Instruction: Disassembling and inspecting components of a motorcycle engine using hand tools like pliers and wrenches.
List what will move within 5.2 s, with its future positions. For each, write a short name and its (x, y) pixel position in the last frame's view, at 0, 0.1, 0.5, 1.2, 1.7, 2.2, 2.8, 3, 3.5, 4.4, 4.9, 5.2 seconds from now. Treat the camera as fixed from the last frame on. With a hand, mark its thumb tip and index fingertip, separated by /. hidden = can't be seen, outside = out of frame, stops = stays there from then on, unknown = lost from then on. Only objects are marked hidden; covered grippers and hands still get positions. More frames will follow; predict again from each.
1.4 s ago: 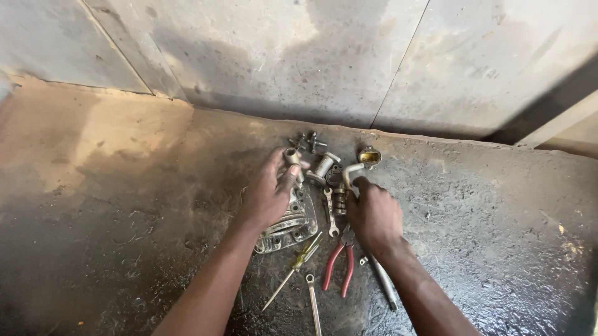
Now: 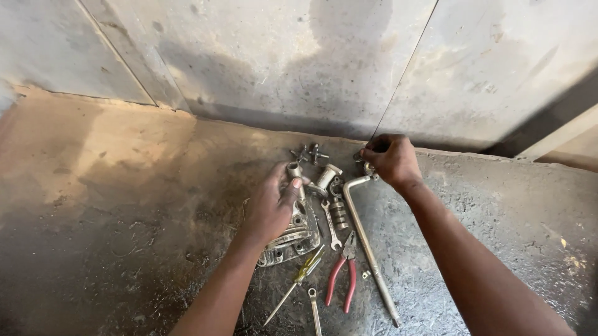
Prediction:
finned engine cylinder head: (285, 230) (287, 230) (286, 229) (287, 231) (286, 232) (295, 225) (289, 199) (289, 199) (267, 208) (274, 216) (300, 214) (299, 217)
long steel socket: (295, 175) (296, 175) (296, 175) (302, 178) (356, 184) (360, 199) (351, 208) stops
left hand: (296, 183)/(300, 173) (296, 183)/(301, 174) (297, 183)/(302, 173) (300, 187)/(297, 172) (280, 248)/(310, 216) (302, 220)/(311, 200) (297, 179)/(291, 163) (299, 181)/(292, 166) (262, 186)/(248, 184) (268, 226)/(251, 189) (302, 189)/(266, 201) (310, 184)/(306, 176)
right hand: (362, 152)/(367, 150) (361, 153)/(363, 148) (353, 171)/(352, 157) (302, 200)/(308, 185) (351, 194)/(357, 174) (346, 208)/(355, 184) (343, 220)/(346, 193) stops

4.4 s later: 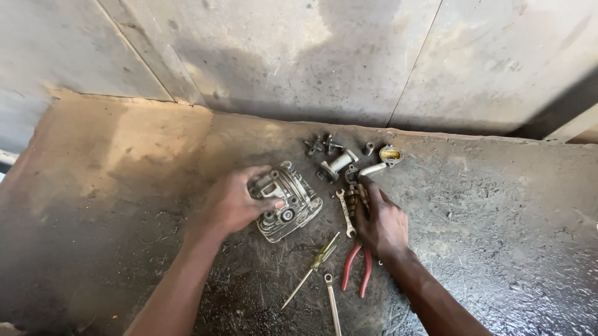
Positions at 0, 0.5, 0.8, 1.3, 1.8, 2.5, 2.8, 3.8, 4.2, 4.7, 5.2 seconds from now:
finned engine cylinder head: (285, 202) (310, 199) (310, 202) (313, 202) (312, 202) (313, 206) stops
L-shaped socket wrench handle: (371, 170) (371, 170) (371, 170) (371, 170) (371, 170) (371, 170) (371, 170) (371, 170) (371, 170) (381, 233) (411, 211)
long steel socket: (363, 193) (362, 193) (359, 194) (360, 191) (386, 181) (341, 176) stops
left hand: (280, 211)/(263, 177) (312, 174)/(277, 188) (320, 169)/(316, 162) (314, 179)/(316, 172) (312, 160)/(326, 155) (326, 195)/(331, 172) (332, 194)/(331, 181) (333, 191)/(335, 166) (333, 193)/(340, 172) (334, 190)/(340, 174) (338, 191)/(345, 172)
right hand: (355, 205)/(356, 178) (355, 205)/(356, 178) (355, 207)/(355, 180) (354, 203)/(356, 177) (373, 177)/(383, 171) (332, 196)/(334, 181) (334, 190)/(340, 175) (336, 184)/(338, 178) (348, 170)/(345, 177) (366, 229)/(378, 223) (406, 184)/(392, 192)

